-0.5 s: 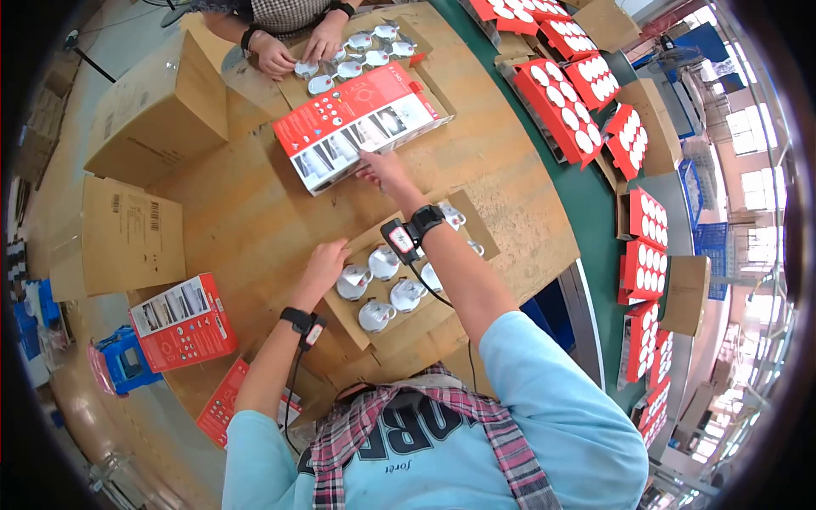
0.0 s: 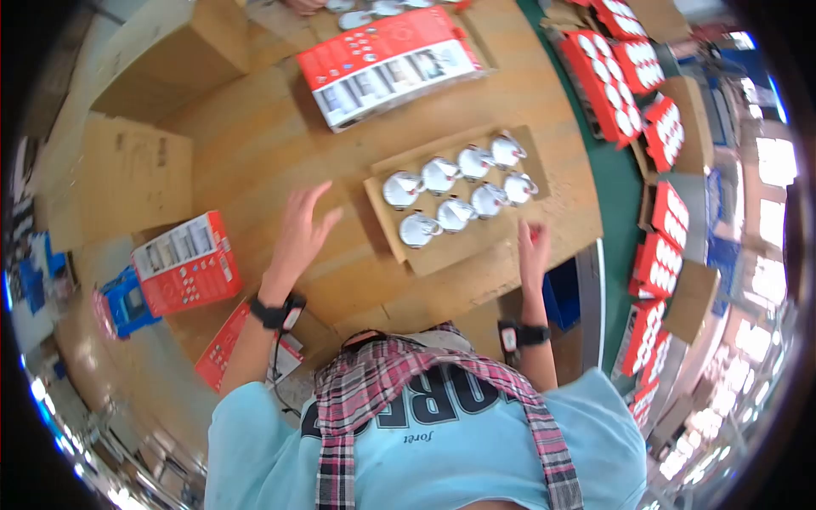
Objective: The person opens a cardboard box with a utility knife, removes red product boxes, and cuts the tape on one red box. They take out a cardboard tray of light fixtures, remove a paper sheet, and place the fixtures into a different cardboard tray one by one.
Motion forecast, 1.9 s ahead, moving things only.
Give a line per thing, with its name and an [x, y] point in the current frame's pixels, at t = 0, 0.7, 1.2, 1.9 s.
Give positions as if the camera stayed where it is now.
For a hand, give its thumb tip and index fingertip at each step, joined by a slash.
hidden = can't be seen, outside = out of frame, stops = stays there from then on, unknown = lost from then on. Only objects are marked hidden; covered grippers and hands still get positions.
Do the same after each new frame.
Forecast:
cardboard tray of white light fixtures: [456, 195] [460, 188] [479, 164] [504, 133]
red product box: [247, 349] [245, 361] [314, 292] [351, 185]
left hand: [339, 217]/[327, 187] [264, 300]/[251, 285] [322, 199]/[315, 194] [416, 93]/[410, 78]
right hand: [519, 220]/[523, 225] [488, 227]/[489, 230] [513, 199]/[514, 208] [531, 166]/[531, 173]

